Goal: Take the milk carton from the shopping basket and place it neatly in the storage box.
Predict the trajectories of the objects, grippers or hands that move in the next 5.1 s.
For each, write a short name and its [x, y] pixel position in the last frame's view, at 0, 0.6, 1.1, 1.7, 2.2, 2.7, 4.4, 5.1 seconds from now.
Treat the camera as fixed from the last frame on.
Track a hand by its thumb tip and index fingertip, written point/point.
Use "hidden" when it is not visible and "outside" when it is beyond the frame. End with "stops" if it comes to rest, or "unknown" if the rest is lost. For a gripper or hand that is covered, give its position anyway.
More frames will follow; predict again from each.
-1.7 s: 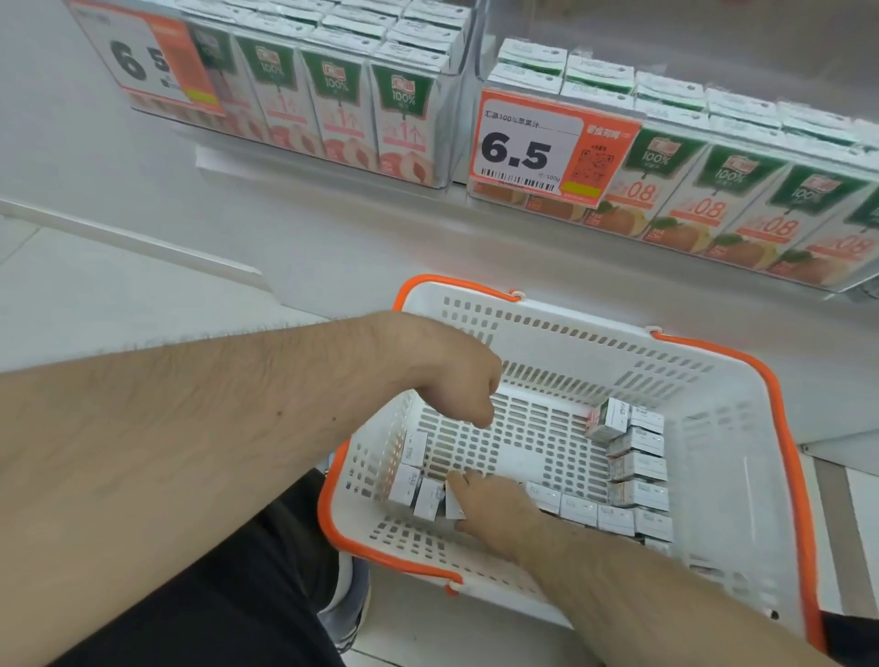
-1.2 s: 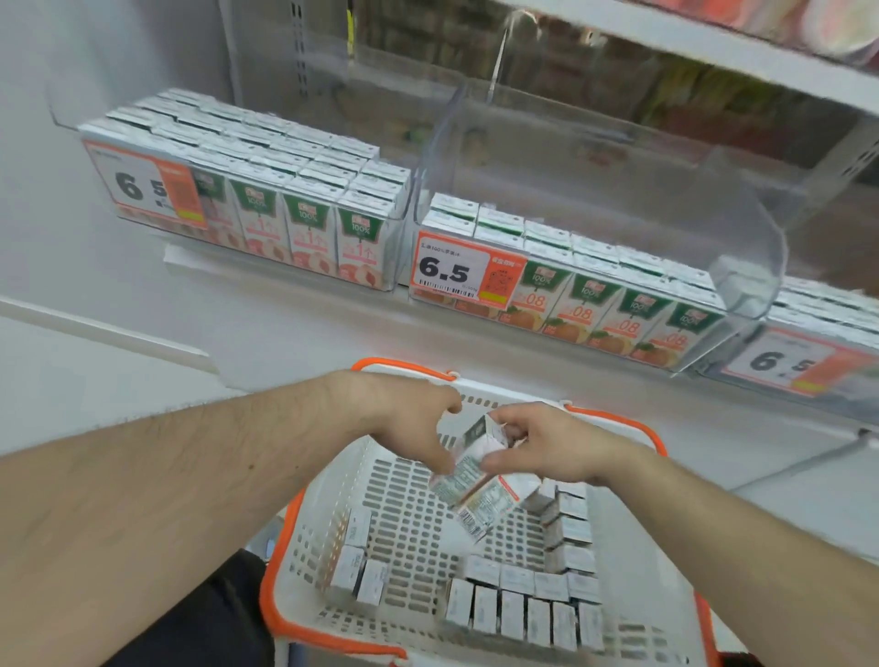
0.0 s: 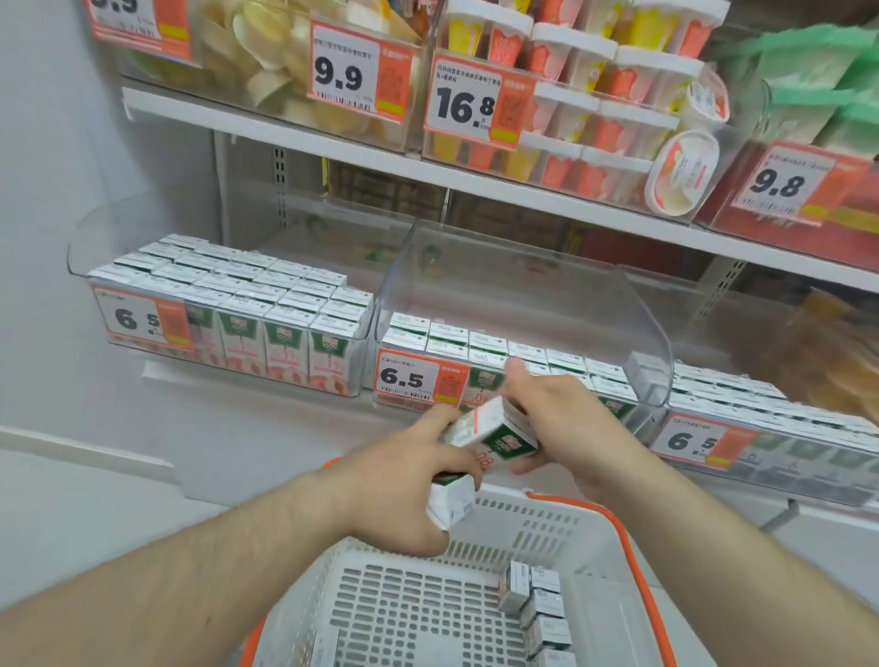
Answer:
orange juice carton: [492, 433] [461, 310] [414, 302] [412, 307] hidden hidden hidden [414, 310]
peach juice carton: [450, 498] [416, 415] [395, 378] [351, 363] [353, 362] [383, 342] [363, 287] [359, 286]
left hand: [446, 532]/[483, 486] [418, 437]/[441, 398] [393, 395]/[401, 362] [358, 353]/[397, 312] [352, 347]/[394, 312] [373, 391]/[402, 295] [326, 313]/[290, 276] [371, 494]/[380, 488]
right hand: [495, 364]/[488, 421] [440, 336]/[455, 294] [413, 313]/[413, 306] [419, 307]/[421, 308] [356, 373]/[353, 311] [368, 385]/[361, 301] [292, 237]/[324, 251] [362, 371]/[380, 392]

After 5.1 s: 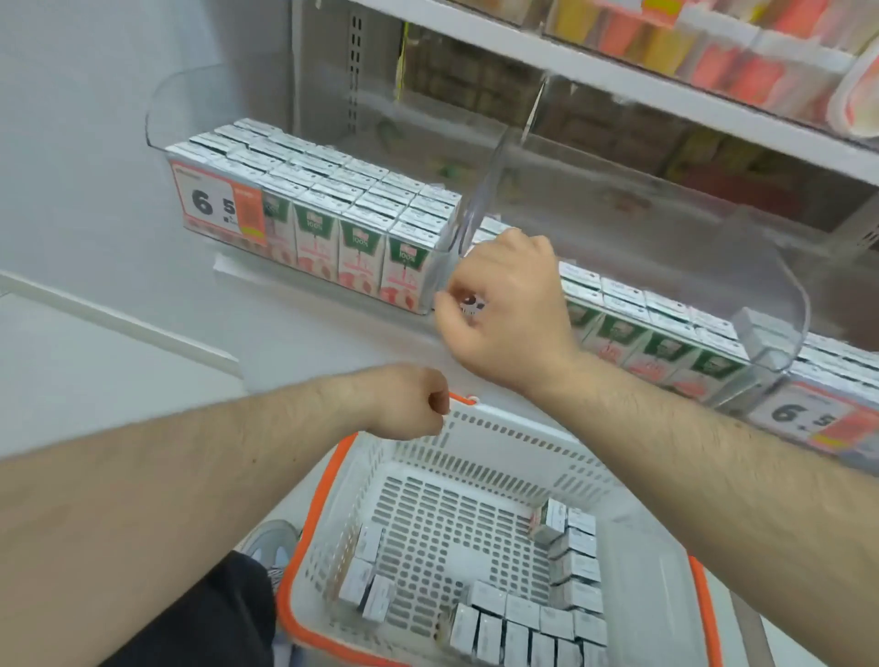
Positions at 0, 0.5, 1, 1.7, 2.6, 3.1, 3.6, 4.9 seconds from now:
peach juice carton: [376, 600] [376, 600] [384, 609] [500, 470] [544, 258] [365, 78] [286, 113] [274, 124]
peach juice carton: [353, 583] [353, 583] [359, 593] [489, 412] [487, 335] [258, 137] [220, 132] [277, 110]
left hand: [434, 419]/[442, 414] [420, 481]/[406, 472] [415, 466]/[401, 464] [509, 452]/[503, 413] [481, 376]/[522, 329] [320, 165]/[285, 124] [279, 157]/[241, 117] [342, 165]/[292, 65]
right hand: [452, 288]/[467, 313] [366, 564]/[411, 529] [359, 599]/[371, 594] [502, 425]/[484, 438] [535, 295]/[572, 195] [365, 112]/[384, 78] [287, 137]/[295, 127] [296, 120]/[300, 95]

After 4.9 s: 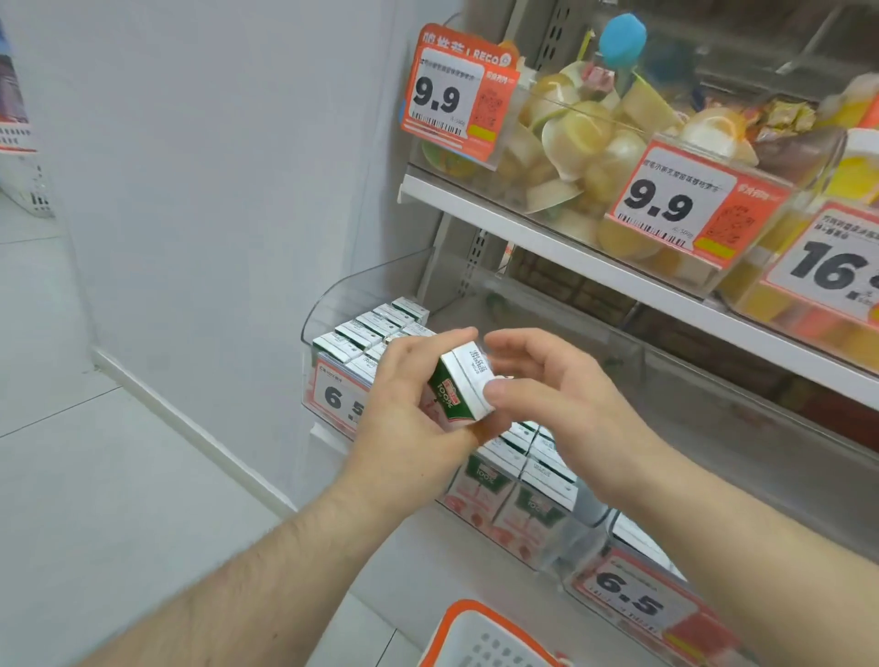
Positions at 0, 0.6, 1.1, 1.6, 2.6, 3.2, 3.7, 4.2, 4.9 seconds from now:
peach juice carton: [463, 385] [477, 305] [434, 326] stops
left hand: [501, 418]/[484, 337] [425, 390]/[388, 342] [424, 394]/[396, 348] [423, 391]/[392, 344] outside outside outside outside outside
right hand: [481, 399]/[474, 345] [469, 318]/[476, 307] [433, 331]/[428, 334] [431, 313]/[451, 330] outside outside outside outside outside

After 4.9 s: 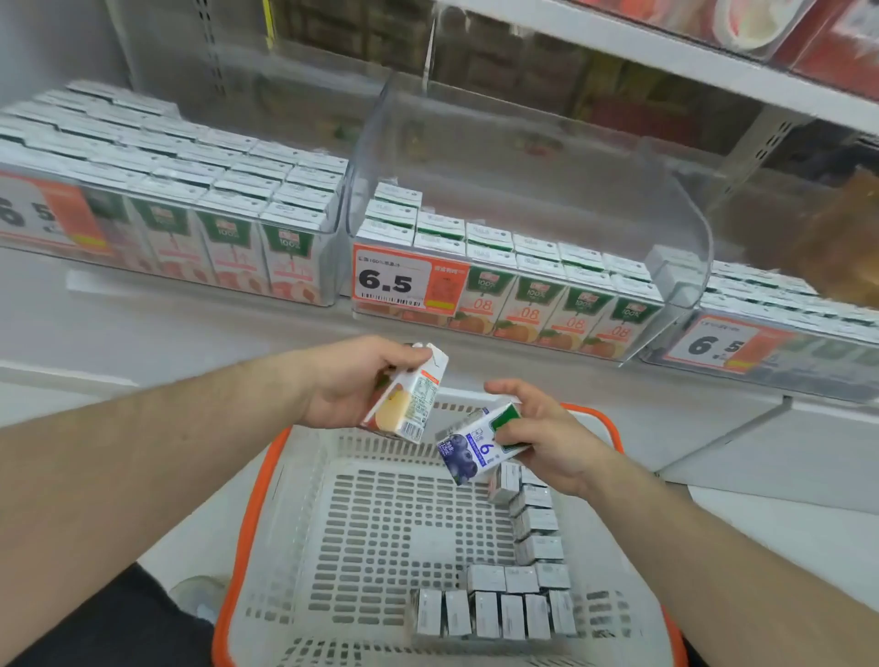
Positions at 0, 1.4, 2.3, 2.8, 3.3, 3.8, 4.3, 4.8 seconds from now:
orange juice carton: [408, 393] [664, 382] [758, 368] [805, 361] [698, 415] [635, 386] [512, 294] [468, 185]
grape juice carton: [479, 443] [703, 374] [837, 292] hidden hidden hidden hidden hidden
left hand: [432, 359]/[437, 378] [691, 407]/[669, 385] [767, 372]/[794, 299] [805, 367]/[830, 250] [673, 302]/[716, 340] [620, 450]/[658, 357] [508, 328]/[495, 265] [431, 313]/[451, 214]
right hand: [491, 444]/[479, 396] [728, 405]/[714, 308] [827, 295]/[829, 288] [822, 238]/[813, 261] [708, 375]/[710, 376] [661, 397]/[629, 341] [490, 303]/[506, 287] [484, 183]/[464, 154]

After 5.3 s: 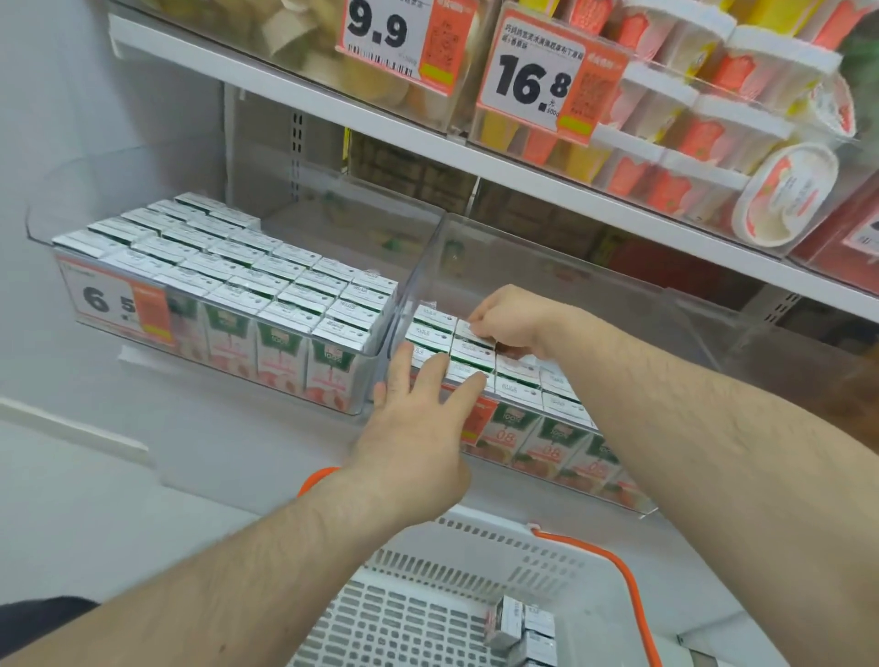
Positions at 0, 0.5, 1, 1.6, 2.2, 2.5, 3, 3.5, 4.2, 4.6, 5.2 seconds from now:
orange juice carton: hidden outside outside outside [524, 658] [584, 601] [573, 488] [585, 390] [520, 349] stops
orange juice carton: hidden outside outside outside [489, 598] [456, 540] [523, 577] [542, 490] [473, 429] [481, 412] [532, 436]
left hand: [451, 445]/[479, 362] [473, 582]/[478, 551] outside/[466, 637] [441, 631]/[453, 611] [542, 617]/[514, 582] [449, 556]/[498, 512] [497, 560]/[572, 514] [504, 502]/[570, 425] [468, 463]/[500, 407] [486, 452]/[509, 393] [539, 461]/[534, 405]
right hand: [481, 329]/[478, 336] [547, 477]/[536, 497] outside outside [529, 647]/[492, 518] [543, 588]/[585, 443] [522, 555]/[593, 397] [593, 370]/[592, 338] [499, 304]/[507, 321] [506, 280]/[508, 317] [531, 405]/[529, 398]

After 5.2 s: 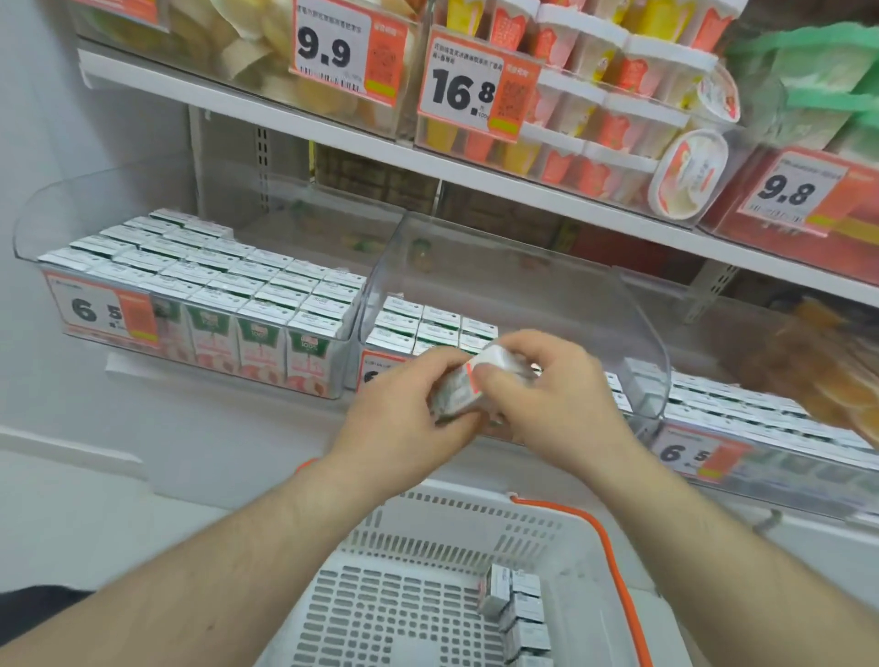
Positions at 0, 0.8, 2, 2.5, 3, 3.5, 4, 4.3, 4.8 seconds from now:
orange juice carton: [475, 384] [518, 344] stops
grape juice carton: hidden hidden outside [466, 591] [495, 533] [529, 444] [505, 413] [607, 449] outside
grape juice carton: hidden hidden hidden [454, 595] [471, 506] [471, 532] [476, 488] [605, 530] [847, 518]
left hand: [489, 411]/[482, 364] [428, 426]/[455, 343] [446, 615]/[454, 593] [437, 614]/[453, 554] [478, 510]/[480, 480] [459, 529]/[496, 516] [451, 481]/[497, 449] [538, 522]/[571, 485] [741, 499]/[773, 474]
right hand: [477, 363]/[477, 359] [494, 315]/[510, 335] outside [455, 610]/[454, 592] [496, 519]/[481, 459] [525, 465]/[530, 358] [510, 431]/[532, 354] [599, 437]/[578, 426] outside/[878, 429]

